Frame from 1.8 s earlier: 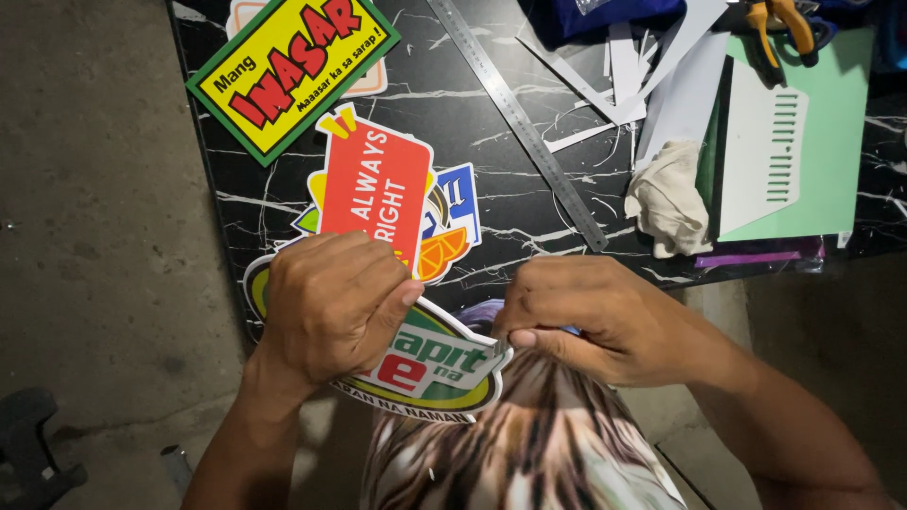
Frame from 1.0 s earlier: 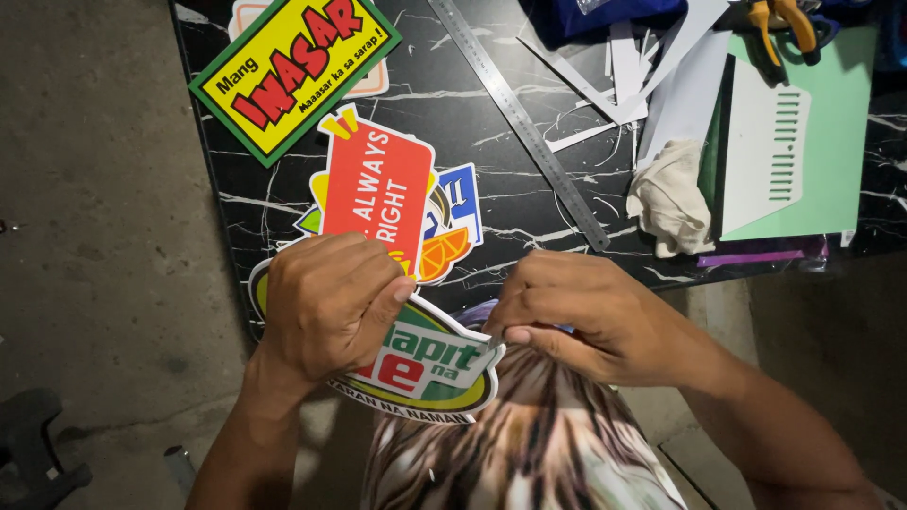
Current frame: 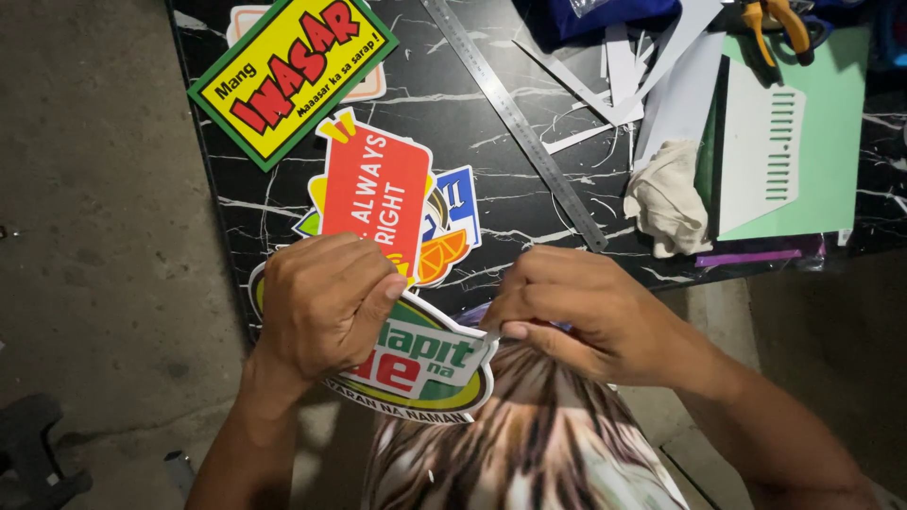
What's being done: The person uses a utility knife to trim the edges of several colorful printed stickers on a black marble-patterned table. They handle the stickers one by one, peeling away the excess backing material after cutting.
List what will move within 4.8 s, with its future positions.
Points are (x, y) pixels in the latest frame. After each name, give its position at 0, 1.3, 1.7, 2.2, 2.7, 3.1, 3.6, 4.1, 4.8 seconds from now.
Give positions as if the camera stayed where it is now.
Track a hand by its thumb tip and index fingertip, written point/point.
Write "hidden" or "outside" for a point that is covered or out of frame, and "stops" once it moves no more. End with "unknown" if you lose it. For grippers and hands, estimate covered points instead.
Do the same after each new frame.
round green Malapit na Due sticker: (377, 343) (410, 313) (408, 317) (425, 322) (425, 317) (432, 322) stops
yellow and black utility knife: (560, 324) (558, 258) (574, 245) (587, 244) (587, 196) (579, 223) (563, 231) (558, 236) (560, 242)
left hand: (403, 270)/(380, 284) (428, 234)/(378, 243) (432, 242)/(383, 248) (438, 236)/(398, 240) (420, 227)/(386, 237) (420, 231)/(398, 238) stops
right hand: (509, 329)/(504, 326) (507, 281)/(516, 228) (528, 239)/(530, 233) (530, 245)/(530, 221) (556, 197)/(573, 180) (546, 224)/(525, 213) (520, 239)/(494, 233) (519, 243)/(491, 228) (527, 245)/(499, 228)

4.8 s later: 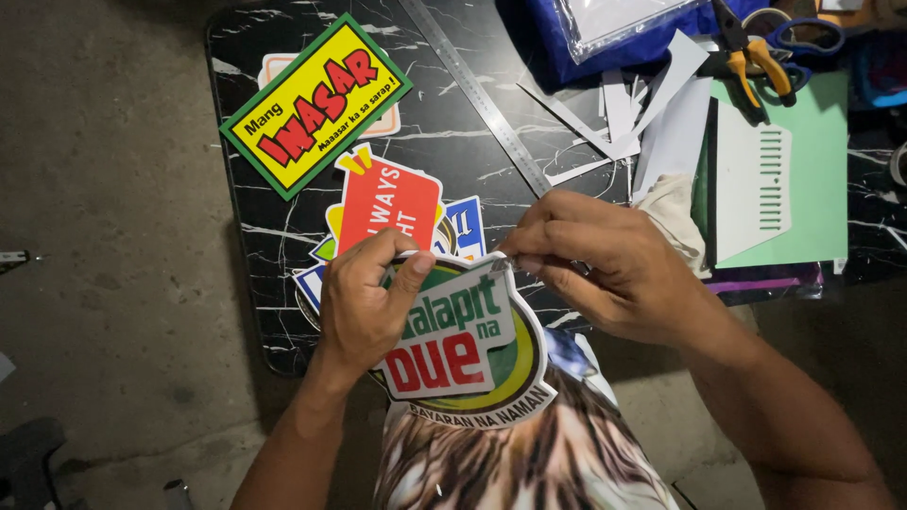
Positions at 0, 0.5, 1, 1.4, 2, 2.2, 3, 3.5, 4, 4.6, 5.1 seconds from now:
yellow and black utility knife: (564, 264) (565, 276) (565, 281) (569, 283) (572, 277) (575, 254) (564, 260) (567, 261) (569, 260) (564, 269) (564, 267)
right hand: (534, 267)/(508, 251) (539, 282)/(512, 260) (545, 289)/(514, 269) (546, 287)/(520, 271) (535, 284)/(521, 275) (532, 261)/(512, 251) (517, 260)/(498, 259) (527, 262)/(501, 258) (528, 267)/(510, 263) (532, 268)/(505, 258) (525, 268)/(501, 258)

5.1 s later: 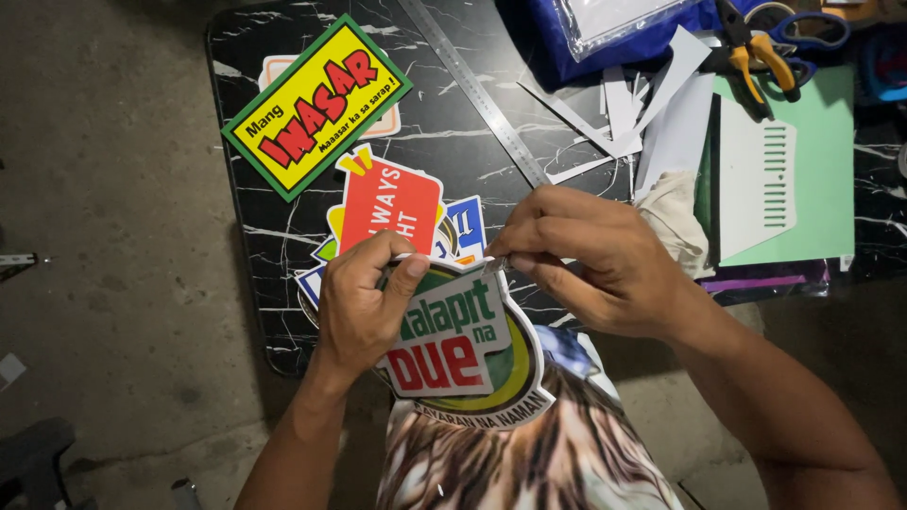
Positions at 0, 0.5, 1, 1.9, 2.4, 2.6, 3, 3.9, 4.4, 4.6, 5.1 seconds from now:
round green Malapit na Due sticker: (446, 341) (446, 341) (444, 336) (442, 338) (440, 341) (440, 333) (464, 270) (507, 288) (523, 273) (520, 271) (522, 280)
yellow and black utility knife: (563, 262) (563, 264) (565, 277) (563, 284) (564, 290) (565, 262) (591, 240) (620, 292) (658, 375) (610, 378) (606, 375)
left hand: (426, 257)/(411, 269) (426, 256)/(411, 270) (420, 250)/(408, 263) (418, 254)/(409, 268) (421, 256)/(411, 270) (421, 266)/(407, 266) (384, 253)/(382, 251) (467, 305)/(491, 300) (490, 325)/(495, 303) (492, 330)/(499, 288) (503, 332)/(505, 277)
right hand: (524, 263)/(500, 254) (530, 266)/(505, 256) (530, 274)/(502, 259) (532, 286)/(504, 269) (532, 292)/(505, 272) (537, 277)/(512, 262) (546, 264)/(545, 229) (648, 265)/(637, 213) (615, 382)/(599, 297) (557, 350)/(612, 300) (548, 352)/(600, 308)

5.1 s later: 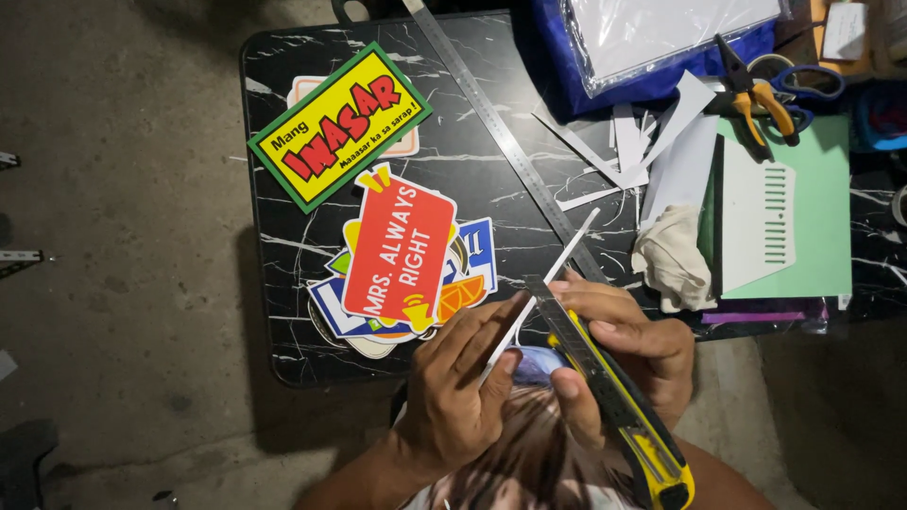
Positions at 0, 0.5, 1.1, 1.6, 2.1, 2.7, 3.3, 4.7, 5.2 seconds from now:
round green Malapit na Due sticker: (534, 299) (534, 297) (536, 297) (534, 296) (531, 297) (513, 274) (518, 294) (519, 297) (528, 300)
yellow and black utility knife: (614, 392) (613, 388) (611, 390) (607, 395) (611, 401) (614, 333) (584, 347) (647, 397) (606, 403)
left hand: (514, 348)/(517, 295) (515, 348)/(521, 293) (520, 347)/(521, 291) (516, 345)/(515, 303) (514, 345)/(512, 304) (491, 321)/(490, 283) (496, 350)/(498, 319) (496, 344)/(501, 290) (498, 352)/(506, 303)
right hand: (558, 368)/(609, 328) (565, 363)/(611, 328) (562, 367)/(609, 330) (557, 365)/(602, 331) (552, 374)/(592, 338) (563, 338)/(579, 298) (540, 333)/(556, 316) (615, 400)/(624, 310) (556, 375)/(594, 343)

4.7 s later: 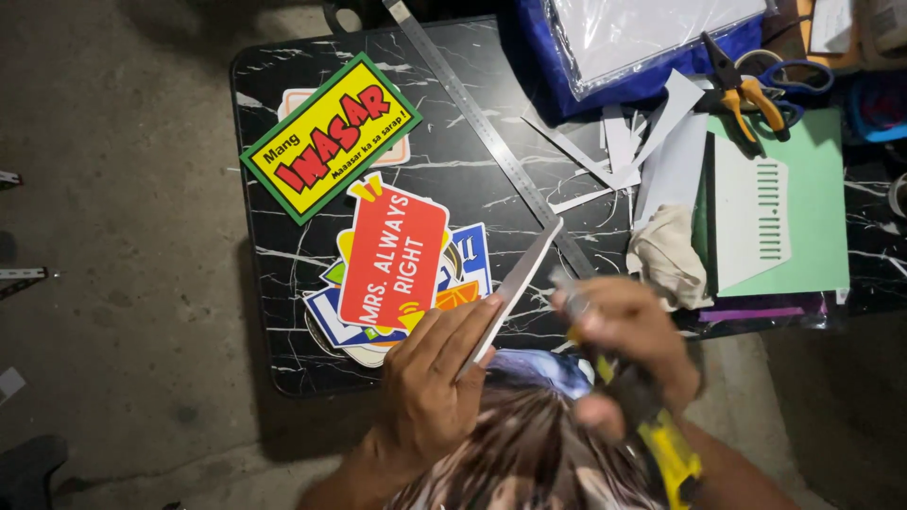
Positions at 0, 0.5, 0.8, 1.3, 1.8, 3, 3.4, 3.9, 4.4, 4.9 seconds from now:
round green Malapit na Due sticker: (507, 299) (516, 301) (516, 302) (516, 300) (516, 303) (518, 313) (531, 312) (527, 308) (526, 308) (518, 307)
yellow and black utility knife: (633, 395) (595, 402) (597, 403) (598, 407) (602, 407) (586, 414) (625, 417) (617, 413) (614, 416) (601, 412)
left hand: (487, 346)/(490, 293) (488, 355)/(495, 305) (490, 360)/(495, 305) (478, 365)/(492, 306) (479, 364)/(495, 312) (482, 364)/(498, 313) (495, 368)/(507, 314) (496, 361)/(499, 317) (495, 358)/(501, 321) (488, 356)/(494, 309)
right hand: (602, 399)/(608, 309) (545, 375)/(581, 342) (548, 377)/(582, 343) (547, 382)/(574, 347) (552, 387)/(570, 349) (546, 409)/(540, 396) (575, 397)/(601, 368) (565, 389)/(607, 354) (567, 391)/(603, 357) (552, 386)/(588, 351)

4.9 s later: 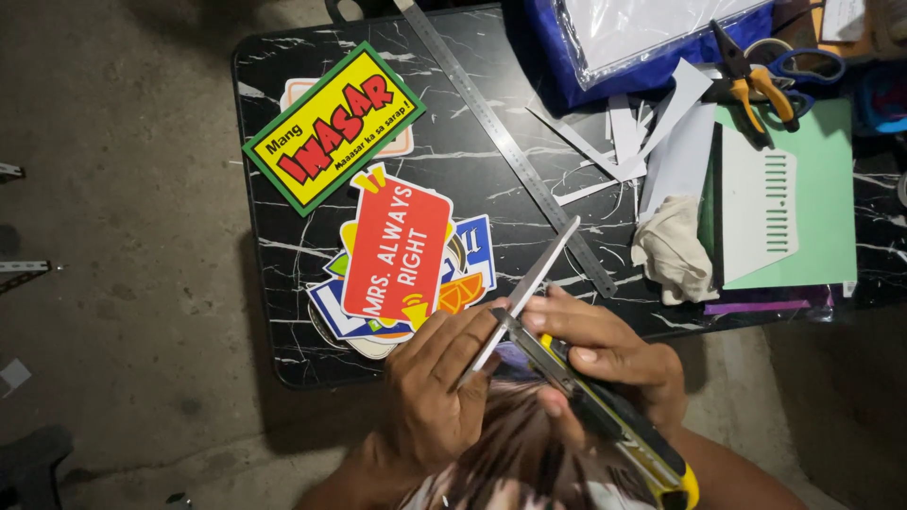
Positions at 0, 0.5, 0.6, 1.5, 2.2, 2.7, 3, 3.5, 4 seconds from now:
round green Malapit na Due sticker: (519, 302) (513, 306) (516, 305) (422, 303) (429, 352) stops
yellow and black utility knife: (602, 409) (665, 358) (657, 339) (623, 278) (601, 228) (525, 254) stops
left hand: (488, 352)/(495, 304) (488, 347)/(493, 300) (491, 345)/(495, 304) (389, 262)/(398, 246) (420, 299)/(436, 283) stops
right hand: (553, 382)/(590, 347) (617, 342)/(660, 301) (589, 325)/(634, 282) (568, 262)/(581, 210) (619, 240)/(625, 210) (499, 255)/(479, 254) (483, 265)/(477, 267) (484, 273)/(479, 266) (491, 274)/(478, 270)

